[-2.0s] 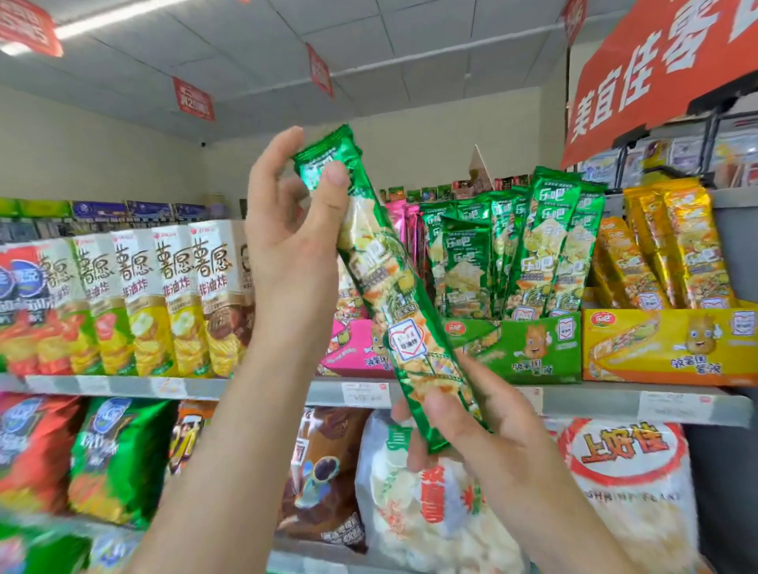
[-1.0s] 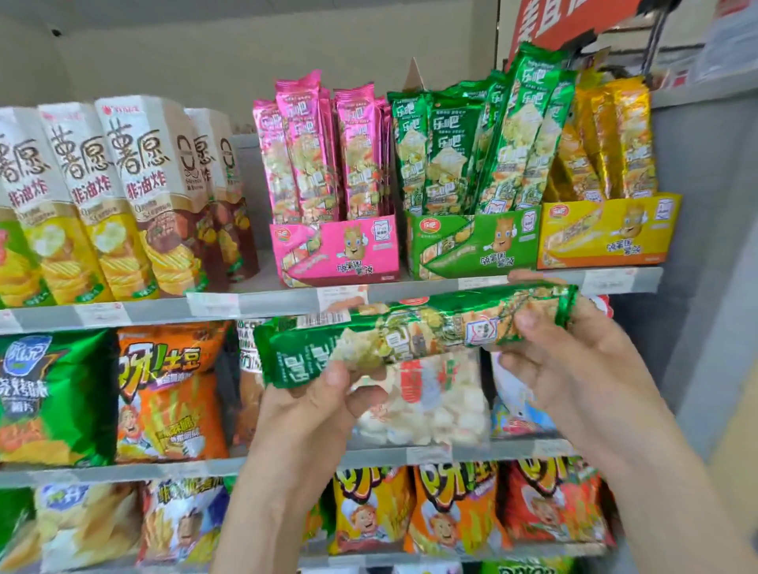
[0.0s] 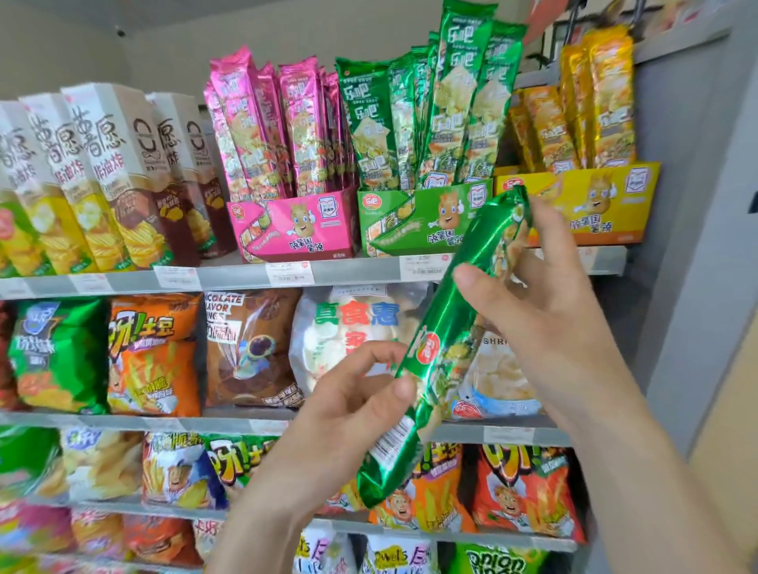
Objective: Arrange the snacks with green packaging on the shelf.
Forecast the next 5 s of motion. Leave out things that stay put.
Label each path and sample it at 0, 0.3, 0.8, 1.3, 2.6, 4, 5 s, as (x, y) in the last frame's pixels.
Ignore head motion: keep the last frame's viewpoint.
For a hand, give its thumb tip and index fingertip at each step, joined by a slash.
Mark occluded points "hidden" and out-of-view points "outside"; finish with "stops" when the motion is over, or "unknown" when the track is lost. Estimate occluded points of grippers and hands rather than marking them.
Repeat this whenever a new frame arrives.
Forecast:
long green snack packet: (444, 343) (414, 362) (397, 322) (357, 296) (420, 197) (370, 82) (385, 124)
long green snack packet: (371, 133) (371, 133) (371, 133) (371, 133) (371, 133) (367, 155) (372, 152)
left hand: (410, 379)/(415, 356) (427, 346)/(432, 325) (397, 349)/(406, 294) (321, 290)/(308, 243) (439, 135)/(453, 106) (374, 95)/(364, 70) (379, 108)/(385, 49)
right hand: (462, 263)/(506, 190) (422, 306)/(451, 218) (508, 279)/(468, 265) (436, 374)/(431, 303) (362, 194)/(404, 16) (356, 64)/outside (395, 50)/(376, 42)

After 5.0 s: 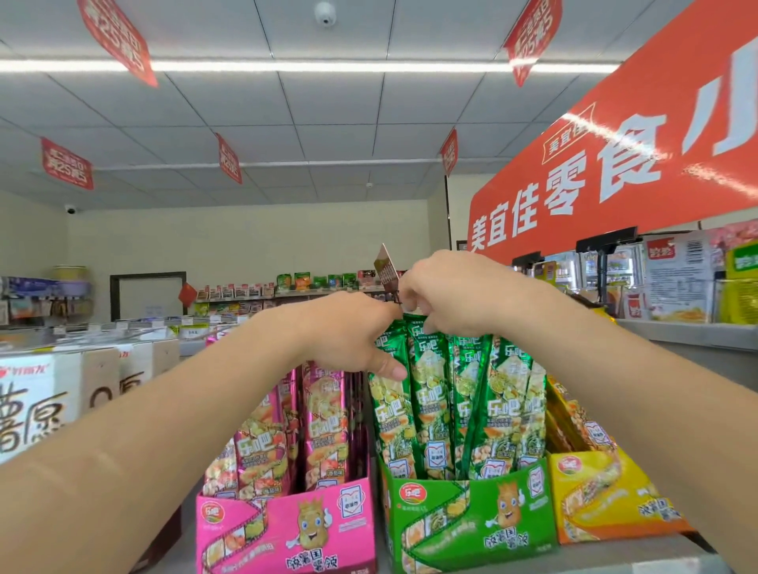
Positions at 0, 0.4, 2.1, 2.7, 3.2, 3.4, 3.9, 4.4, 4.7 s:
long green snack packet: (432, 402) (432, 409) (402, 419) stops
long green snack packet: (393, 408) (387, 378) outside outside outside outside outside outside outside
left hand: (410, 371)/(402, 307) (400, 320)/(385, 292) outside/(319, 518) outside/(229, 545) outside outside outside outside outside
right hand: (422, 316)/(400, 306) (436, 317)/(422, 329) outside outside outside outside outside outside outside

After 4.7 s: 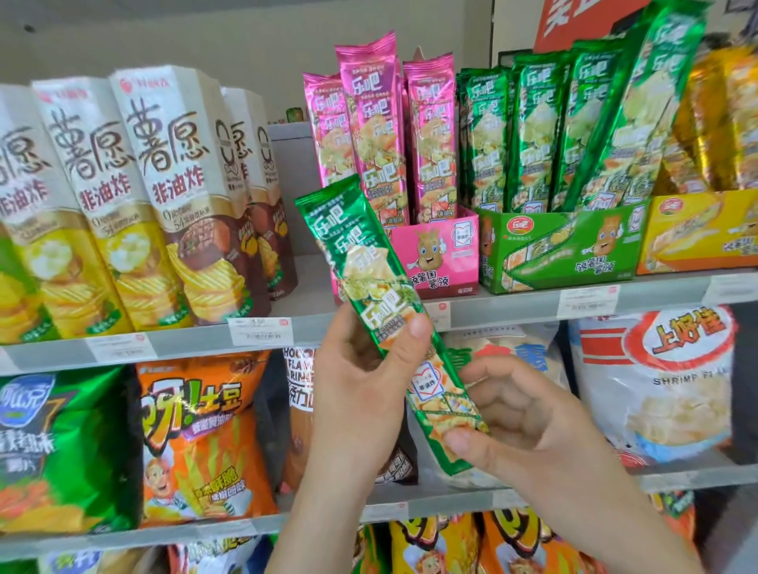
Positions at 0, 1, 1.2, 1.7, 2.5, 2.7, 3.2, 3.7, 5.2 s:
long green snack packet: (391, 322) (536, 202) (592, 105) hidden (588, 128) (605, 115) (598, 120) stops
long green snack packet: (486, 142) (486, 142) (486, 142) (486, 142) (486, 142) (486, 142) (486, 142) (500, 150) (546, 230)
left hand: (422, 321)/(415, 299) (544, 18)/(535, 28) (588, 1)/outside outside (578, 154)/(569, 58) (579, 133)/(585, 23) (506, 58)/(538, 27) (509, 132)/(498, 69) (518, 109)/(478, 65)
right hand: (438, 447)/(452, 384) (514, 347)/(556, 313) (559, 291)/(625, 255) (597, 134)/(621, 74) (569, 230)/(569, 218) (594, 199)/(590, 165) (559, 138)/(582, 54) (556, 105)/(575, 45) unknown

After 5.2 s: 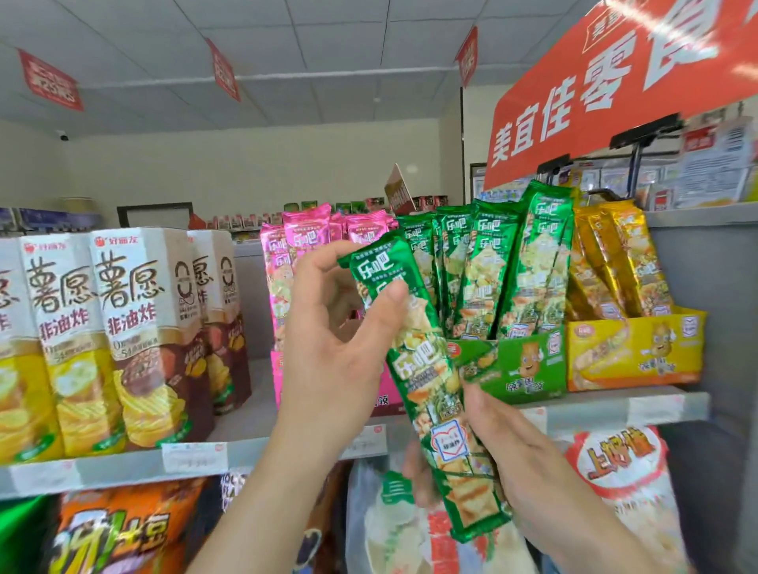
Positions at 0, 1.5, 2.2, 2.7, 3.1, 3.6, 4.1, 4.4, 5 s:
long green snack packet: (429, 385) (398, 385) (421, 392) (372, 388) (400, 344) (399, 381) (403, 380) (397, 396) (411, 403)
left hand: (402, 283)/(371, 250) (431, 360)/(403, 372) (447, 390)/(437, 381) (382, 387)/(384, 362) (484, 470)/(463, 429) (439, 450)/(444, 416) (441, 459)/(429, 413) (418, 422)/(396, 377) (360, 359)/(345, 331)

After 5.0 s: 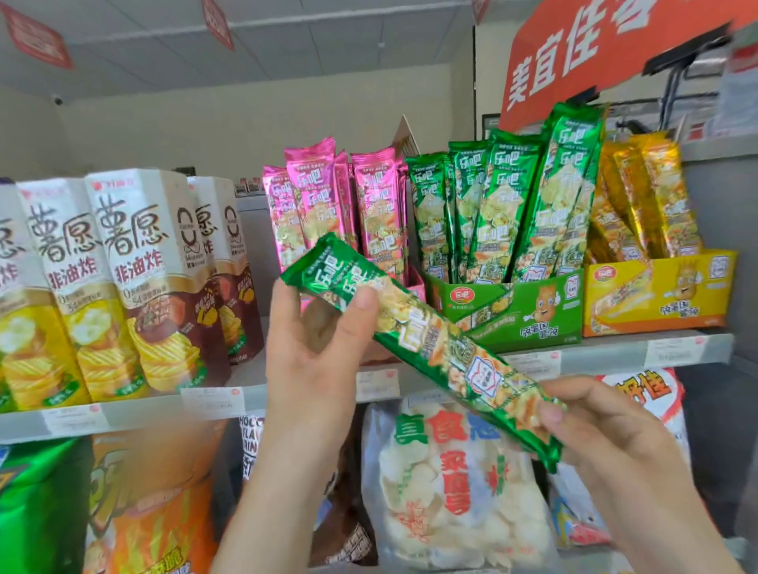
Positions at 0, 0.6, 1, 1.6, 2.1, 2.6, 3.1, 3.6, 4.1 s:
long green snack packet: (424, 343) (427, 85) (425, 179) (405, 182) (428, 174) (426, 190) (439, 216) (433, 237) hidden
long green snack packet: hidden hidden hidden (434, 157) outside (545, 6) (531, 119) (506, 164) (493, 229)
left hand: (371, 296)/(354, 271) outside (435, 137)/(435, 62) (411, 129)/(394, 84) (442, 129)/(420, 95) (421, 137)/(409, 103) (450, 165)/(432, 134) (437, 207)/(401, 171) (514, 124)/(538, 135)
right hand: (532, 416)/(533, 404) outside/(498, 2) (428, 141)/(426, 146) (441, 85)/(430, 89) outside outside outside (518, 28)/(506, 13) (528, 91)/(528, 56)

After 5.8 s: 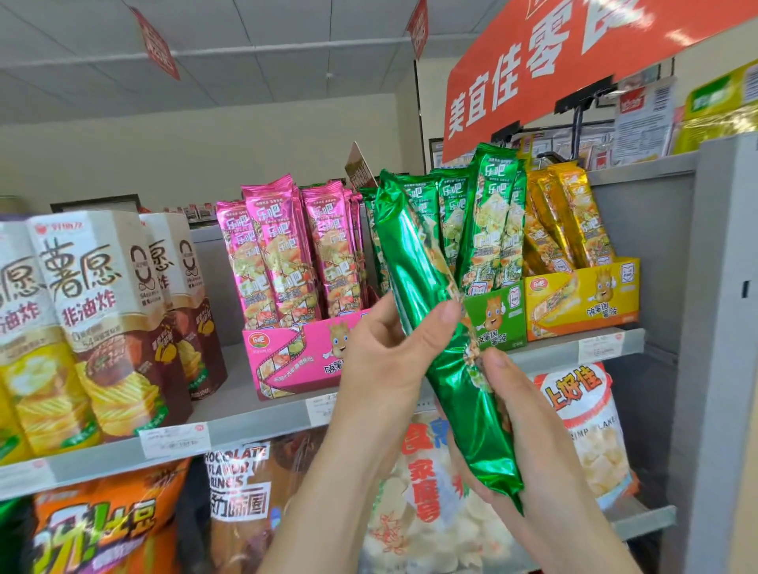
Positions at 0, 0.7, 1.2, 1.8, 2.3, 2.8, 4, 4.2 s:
long green snack packet: (422, 231) (422, 231) (422, 231) (422, 231) (422, 231) (417, 251) (438, 248) (433, 251)
long green snack packet: (448, 337) (393, 317) (388, 302) (381, 281) (345, 131) (364, 163) (392, 214) (386, 223)
left hand: (463, 317)/(462, 307) (381, 322)/(403, 298) unknown
right hand: (476, 362)/(438, 370) (419, 447)/(441, 347) unknown

